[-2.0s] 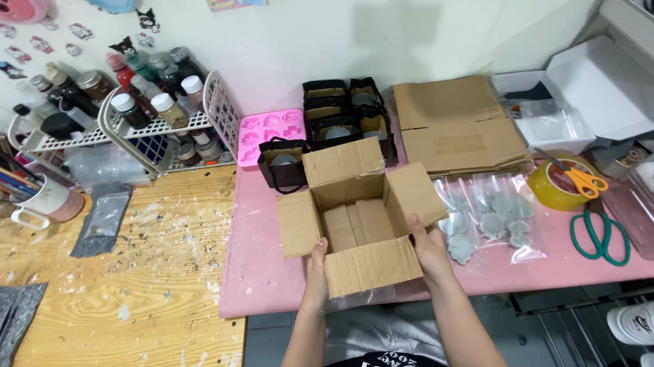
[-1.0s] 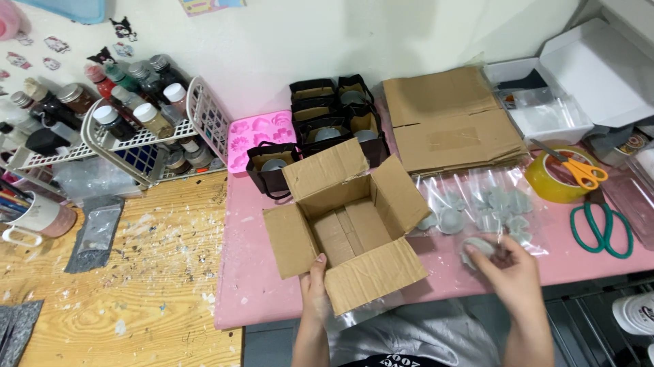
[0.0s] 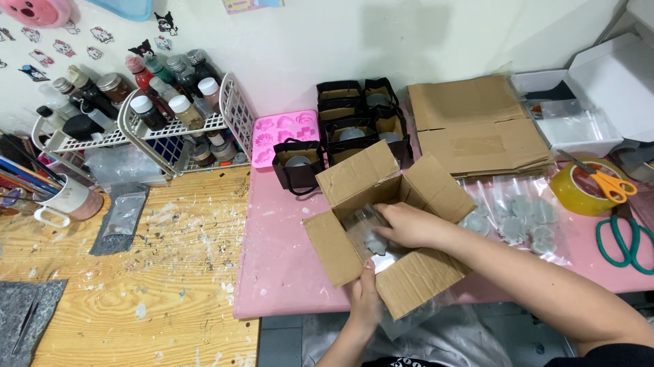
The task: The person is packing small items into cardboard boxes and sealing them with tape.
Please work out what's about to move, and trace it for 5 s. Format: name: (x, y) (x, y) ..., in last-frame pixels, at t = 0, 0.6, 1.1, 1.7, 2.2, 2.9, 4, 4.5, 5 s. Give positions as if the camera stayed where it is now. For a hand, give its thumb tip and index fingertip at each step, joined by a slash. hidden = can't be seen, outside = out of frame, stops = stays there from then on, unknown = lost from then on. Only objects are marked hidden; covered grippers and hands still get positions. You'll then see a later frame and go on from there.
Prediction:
small cardboard box: (386, 228) (360, 231) (359, 228) (366, 224) (380, 223) (381, 225) (333, 236) (343, 224) (340, 218)
clear bag with grey flower-shaped piece: (374, 241) (365, 234) (365, 234) (365, 234) (365, 234) (365, 234) (365, 234) (331, 242) (330, 230)
clear bag with round grey piece: (475, 223) (475, 223) (459, 230) (488, 231) (392, 221) (388, 221) (351, 234) (355, 229) (355, 229)
left hand: (366, 263)/(384, 258) (329, 260)/(347, 254) (328, 257)/(344, 247) (336, 256)/(355, 250) (361, 258)/(386, 254) (363, 261)/(379, 254) (309, 267)/(262, 246) (317, 221)/(317, 220) (314, 221)/(314, 215)
right hand: (376, 230)/(377, 206) (488, 213)/(493, 201) (447, 244)/(467, 220) (493, 225)/(506, 206) (388, 214)/(383, 180) (399, 213)/(398, 207) (346, 218)/(339, 207) (347, 205)/(342, 200) (357, 218)/(353, 202)

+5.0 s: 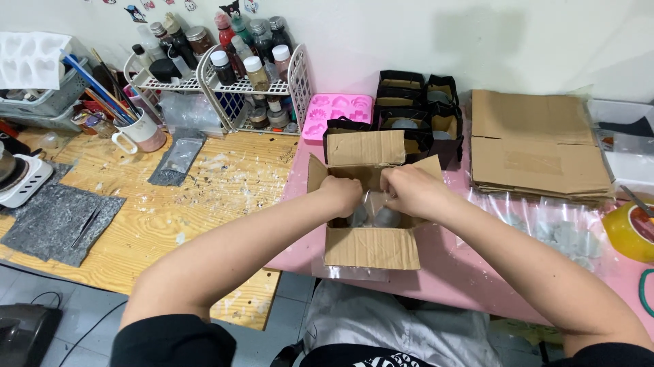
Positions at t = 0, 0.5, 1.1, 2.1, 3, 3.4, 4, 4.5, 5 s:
small cardboard box: (372, 204) (367, 203) (370, 202) (388, 205) (385, 207) (365, 203) (360, 207) stops
clear bag with grey flower-shaped piece: (359, 214) (356, 211) (365, 207) (401, 202) (374, 202) (351, 201) (346, 202) (347, 201) (343, 205)
clear bag with round grey piece: (385, 216) (384, 215) (385, 215) (477, 234) stops
small black gift bag with candle: (445, 139) (445, 139) (445, 139) (445, 139) (445, 139) (445, 137) (452, 121) (375, 194) (375, 202)
left hand: (345, 202)/(347, 197) (345, 199)/(339, 191) (361, 207)/(361, 191) (394, 201)/(391, 184) (359, 187)/(359, 183) (332, 188)/(334, 184) (330, 192)/(326, 188) (326, 195)/(327, 193) (323, 192)/(324, 187)
right hand: (390, 206)/(389, 191) (392, 198)/(392, 192) (395, 196)/(393, 190) (419, 206)/(419, 195) (414, 194)/(411, 176) (453, 152)/(454, 134) (459, 147)/(472, 141) (388, 218)/(399, 212) (382, 226)/(402, 228)

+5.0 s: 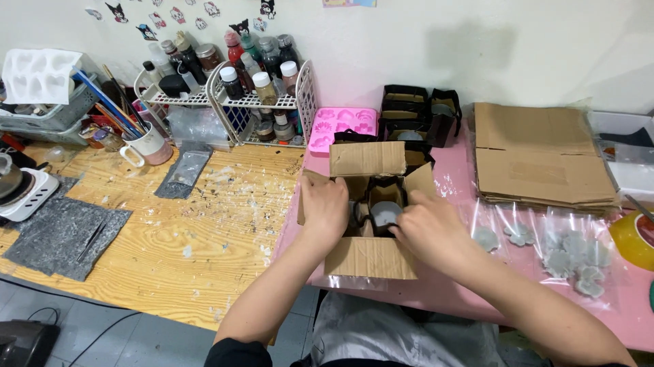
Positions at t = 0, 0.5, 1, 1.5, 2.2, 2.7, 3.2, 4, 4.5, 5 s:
small cardboard box: (369, 211) (371, 212) (400, 214) (419, 213) (423, 217) (430, 217) (427, 214) (428, 221) stops
clear bag with grey flower-shaped piece: (354, 212) (357, 211) (377, 215) hidden hidden hidden hidden hidden hidden hidden
small black gift bag with candle: (385, 209) (418, 213) (418, 213) (418, 213) (418, 213) hidden hidden hidden hidden hidden
left hand: (334, 200)/(334, 195) (352, 208)/(341, 202) (365, 193)/(346, 165) (405, 226)/(414, 208) (374, 256)/(394, 229) (404, 264)/(414, 248) (415, 242)/(411, 227) (410, 234)/(398, 207) (412, 232)/(400, 209) (409, 222)/(399, 206)
right hand: (393, 232)/(413, 233) (422, 199)/(438, 170) (452, 205)/(455, 176) (442, 229)/(433, 202) (465, 231)/(443, 212) (434, 204)/(476, 157) (439, 201)/(458, 172) (459, 202)/(465, 193) (448, 205)/(456, 184) (448, 210)/(450, 200)

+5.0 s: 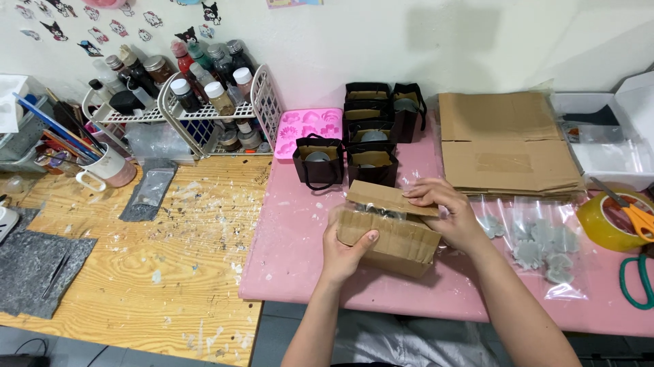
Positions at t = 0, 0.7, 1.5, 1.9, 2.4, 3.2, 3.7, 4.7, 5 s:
left hand: (374, 232)/(365, 216) (371, 226)/(356, 211) (366, 220)/(341, 196) (362, 221)/(340, 197) (363, 196)/(349, 207) (367, 191)/(363, 195) (371, 193)/(362, 192) (379, 197)/(370, 188) (379, 198)/(371, 189)
right hand: (414, 215)/(415, 205) (406, 228)/(409, 220) (404, 236)/(392, 220) (385, 240)/(376, 214) (377, 244)/(376, 212) (371, 248)/(370, 212) (375, 249)/(374, 224) (429, 219)/(427, 214) (434, 217)/(425, 206)

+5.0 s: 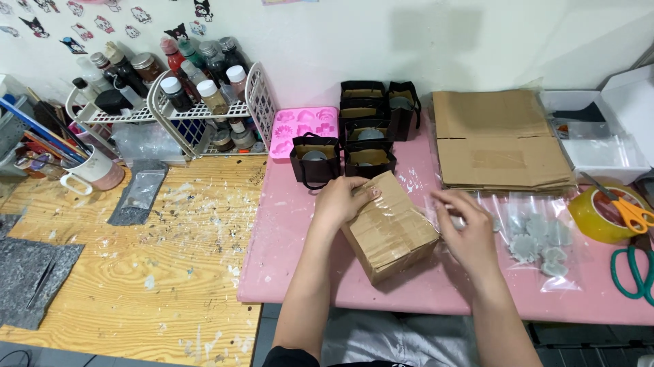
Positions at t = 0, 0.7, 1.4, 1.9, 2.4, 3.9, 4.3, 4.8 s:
small cardboard box: (389, 226) (386, 224) (384, 225) (384, 228) (385, 231) (378, 231) (325, 220) (288, 218)
left hand: (380, 193)/(371, 184) (375, 185)/(370, 183) (375, 183)/(371, 183) (383, 178)/(384, 179) (388, 200)/(379, 188) (357, 210)/(351, 192) (355, 261)/(327, 243) (311, 252)/(281, 237)
right hand: (436, 211)/(427, 200) (407, 214)/(415, 212) (414, 210)/(427, 232) (393, 257)/(388, 227) (393, 248)/(388, 221) (377, 280)/(371, 242) (336, 267)/(346, 223) (429, 253)/(433, 235)

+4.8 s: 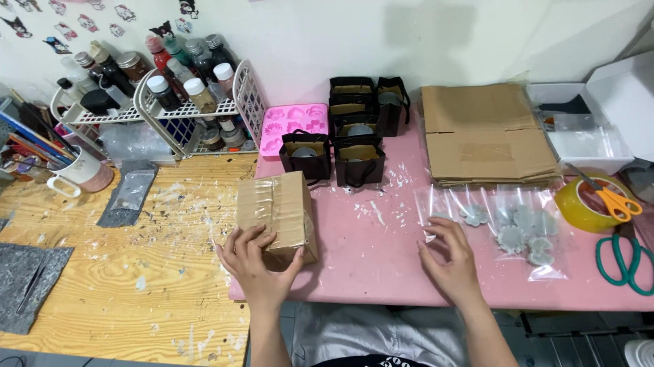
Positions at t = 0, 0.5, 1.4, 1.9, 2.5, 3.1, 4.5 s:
clear bag with round grey piece: (435, 223) (447, 223) (468, 221) (463, 224) (463, 224) (463, 224) hidden
flattened cardboard box: (486, 133) (486, 133) (512, 98) (639, 61) (465, 139) (466, 154) (440, 183)
left hand: (301, 251)/(270, 238) (411, 262)/(405, 241) (470, 241)/(460, 201) (425, 178)/(410, 147) (372, 156)/(355, 133) (363, 163)/(359, 143) (355, 164)/(369, 147)
right hand: (420, 247)/(423, 229) (482, 186)/(486, 157) (540, 150)/(527, 127) (590, 164)/(628, 152) (498, 174)/(536, 143) (488, 179)/(539, 149) (449, 216)/(455, 194)

